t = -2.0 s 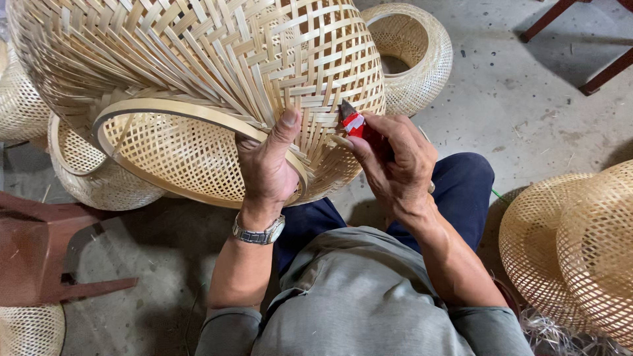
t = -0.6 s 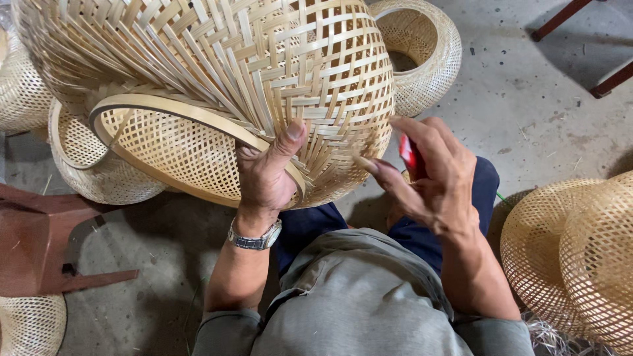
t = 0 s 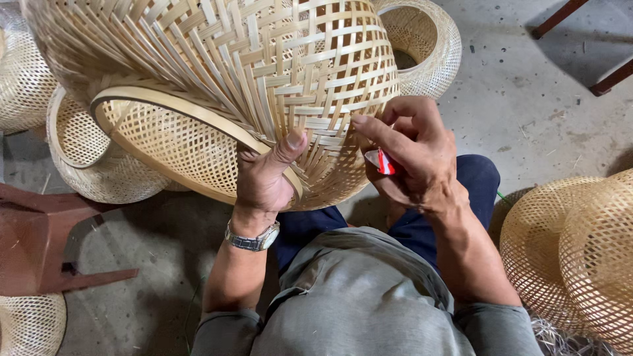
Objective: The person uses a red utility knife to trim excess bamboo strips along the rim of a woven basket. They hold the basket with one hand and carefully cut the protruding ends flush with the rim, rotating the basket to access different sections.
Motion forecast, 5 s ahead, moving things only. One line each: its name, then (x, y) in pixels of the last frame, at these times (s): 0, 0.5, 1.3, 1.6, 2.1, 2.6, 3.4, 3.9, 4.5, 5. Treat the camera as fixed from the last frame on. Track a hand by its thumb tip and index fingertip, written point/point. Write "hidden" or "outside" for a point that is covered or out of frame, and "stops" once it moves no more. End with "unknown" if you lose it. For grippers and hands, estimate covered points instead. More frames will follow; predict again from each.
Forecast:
large woven bamboo basket: (213, 87) (223, 90) (238, 94) (230, 94) stops
knife with red band: (388, 163) (391, 163) (394, 171) (399, 169) (396, 176) (391, 171) (394, 167) (394, 163) (389, 162) (385, 164)
left hand: (296, 139)/(286, 111) (294, 145)/(289, 123) (298, 145)/(296, 118) (313, 141)/(316, 132) (329, 146)/(338, 132) (332, 143)/(342, 131) (314, 134)/(329, 131) (315, 129)/(326, 123) (335, 146)/(340, 129) (338, 147)/(343, 131)
right hand: (369, 147)/(359, 120) (368, 145)/(355, 124) (370, 151)/(363, 136) (377, 152)/(377, 125) (376, 158)/(370, 124) (375, 154)/(366, 124) (373, 152)/(366, 121) (376, 154)/(367, 122) (370, 144)/(367, 119) (373, 140)/(371, 119)

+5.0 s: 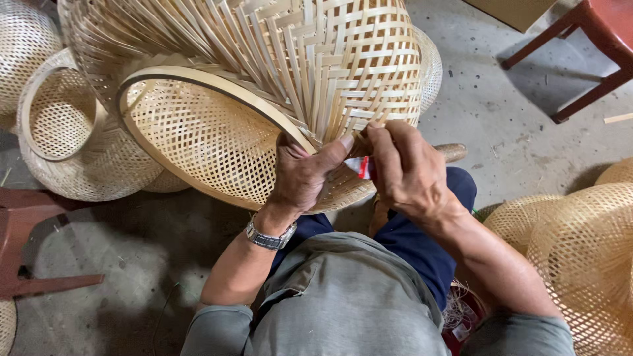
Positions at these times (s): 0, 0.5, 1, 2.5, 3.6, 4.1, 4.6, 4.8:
large woven bamboo basket: (242, 87) (236, 86) (230, 82) (227, 79) (225, 76) stops
knife with red band: (386, 164) (427, 174) (415, 176) (420, 150) (408, 170) (414, 169) (420, 154) (424, 148)
left hand: (345, 144)/(351, 130) (332, 138)/(333, 126) (336, 137)/(339, 125) (361, 139)/(354, 114) (357, 143)/(347, 119) (359, 140)/(345, 115) (359, 138)/(345, 111) (357, 138)/(349, 112)
right hand: (373, 141)/(376, 120) (394, 152)/(399, 137) (391, 152)/(390, 125) (403, 120)/(394, 121) (378, 155)/(392, 117) (391, 145)/(389, 122) (405, 120)/(393, 121) (403, 119)/(391, 119)

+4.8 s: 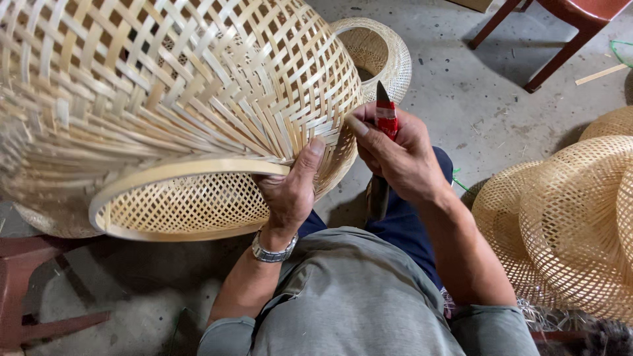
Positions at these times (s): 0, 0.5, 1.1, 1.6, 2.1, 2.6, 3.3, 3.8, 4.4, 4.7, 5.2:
large woven bamboo basket: (176, 107) (180, 120) (182, 118) (177, 115) (186, 115) (191, 117) (195, 118) (199, 116) stops
knife with red band: (384, 146) (386, 147) (397, 154) (462, 148) (439, 156) (350, 174) (380, 167) (358, 170) (372, 169) (372, 171) (356, 168)
thin bamboo strip: hidden hidden (345, 140) (401, 108) hidden hidden hidden hidden hidden hidden hidden
left hand: (317, 147)/(306, 124) (309, 153)/(303, 136) (306, 152)/(305, 137) (278, 151)/(272, 130) (251, 143)/(259, 124) (280, 156)/(272, 137) (287, 153)/(296, 167) (278, 149)/(291, 173) (267, 149)/(283, 146) (271, 143)/(291, 151) (282, 158)/(293, 184)
right hand: (358, 123)/(348, 124) (359, 141)/(349, 138) (362, 142)/(356, 135) (441, 127)/(439, 129) (410, 146)/(414, 134) (317, 165)/(318, 134) (346, 146)/(352, 131) (332, 151)/(327, 139) (328, 165)/(339, 137) (326, 168)/(335, 140) (319, 165)/(321, 135)

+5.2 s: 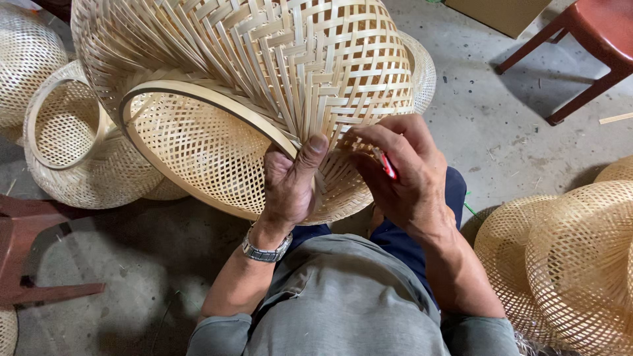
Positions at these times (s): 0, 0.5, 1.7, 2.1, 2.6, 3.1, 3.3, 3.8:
large woven bamboo basket: (243, 94) (244, 94) (253, 93) (253, 94) (264, 100) (265, 100) (267, 99) (251, 96)
knife with red band: (390, 167) (388, 163) (421, 157) (411, 177) (395, 169) (413, 184) (411, 180) (394, 191)
left hand: (316, 147)/(320, 176) (316, 149)/(330, 150) (291, 118)/(298, 107) (289, 108)/(290, 136) (319, 125)/(312, 94) (313, 113)/(306, 89) (319, 117)/(298, 94) (326, 125)/(302, 84)
right hand: (351, 159)/(361, 130) (350, 155)/(357, 131) (383, 146)/(406, 110) (373, 160)/(387, 140) (380, 143)/(383, 131) (381, 160)/(393, 153) (378, 160)/(391, 150) (371, 167)/(380, 151)

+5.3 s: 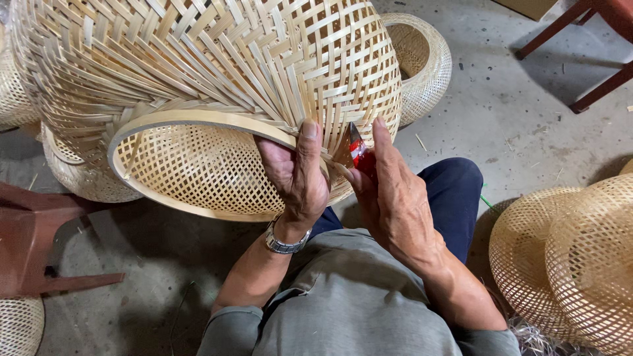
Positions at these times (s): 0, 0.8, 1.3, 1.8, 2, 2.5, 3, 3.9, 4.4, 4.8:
knife with red band: (362, 158) (363, 161) (361, 163) (358, 160) (355, 159) hidden hidden hidden (376, 169) (371, 166)
left hand: (307, 132)/(279, 105) (311, 136)/(282, 106) (307, 133)/(271, 103) (310, 131)/(278, 104) (318, 139)/(281, 109) (328, 131)/(291, 103) (323, 127)/(285, 99) (332, 127)/(298, 96) (338, 131)/(305, 98) (348, 141)/(296, 101)
right hand: (346, 174)/(382, 120) (346, 171)/(378, 116) (346, 176)/(383, 114) (344, 168)/(380, 114) (347, 173)/(358, 117) (344, 171)/(361, 127) (351, 169)/(358, 124) (366, 160)/(371, 126) (372, 163)/(380, 128) (370, 175)/(374, 134)

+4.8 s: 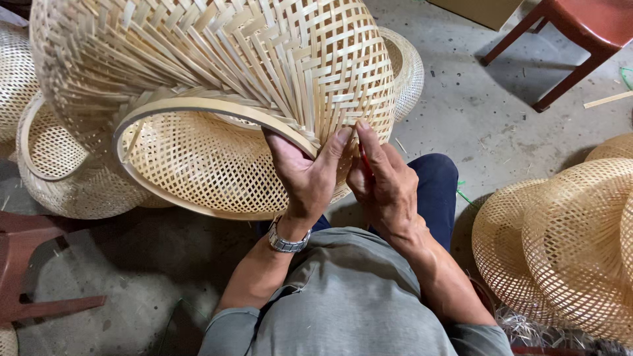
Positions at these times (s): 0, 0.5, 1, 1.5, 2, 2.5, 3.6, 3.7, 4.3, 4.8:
large woven bamboo basket: (214, 96) (210, 98) (207, 100) (197, 96) (217, 96) (223, 99) (249, 97) (262, 101) (314, 121) (314, 121)
knife with red band: (364, 158) (373, 163) (374, 160) (471, 152) (383, 160) (377, 154) (408, 152) (412, 156) (430, 158) (428, 162)
short bamboo offcut: hidden (355, 114) (357, 108) (577, 61) hidden hidden hidden hidden hidden hidden
left hand: (342, 135)/(292, 100) (346, 128)/(292, 99) (344, 126)/(283, 95) (308, 116)/(227, 90) (309, 127)/(252, 93) (314, 134)/(257, 94) (316, 115)/(261, 64) (316, 115)/(268, 57) (345, 139)/(333, 75) (346, 141)/(340, 83)
right hand: (362, 168)/(366, 127) (365, 151)/(372, 118) (365, 140)/(375, 105) (498, 96)/(508, 90) (352, 155)/(357, 125) (337, 148)/(347, 120) (374, 143)/(392, 113) (385, 140)/(397, 119) (383, 161)/(391, 145) (381, 161)/(390, 144)

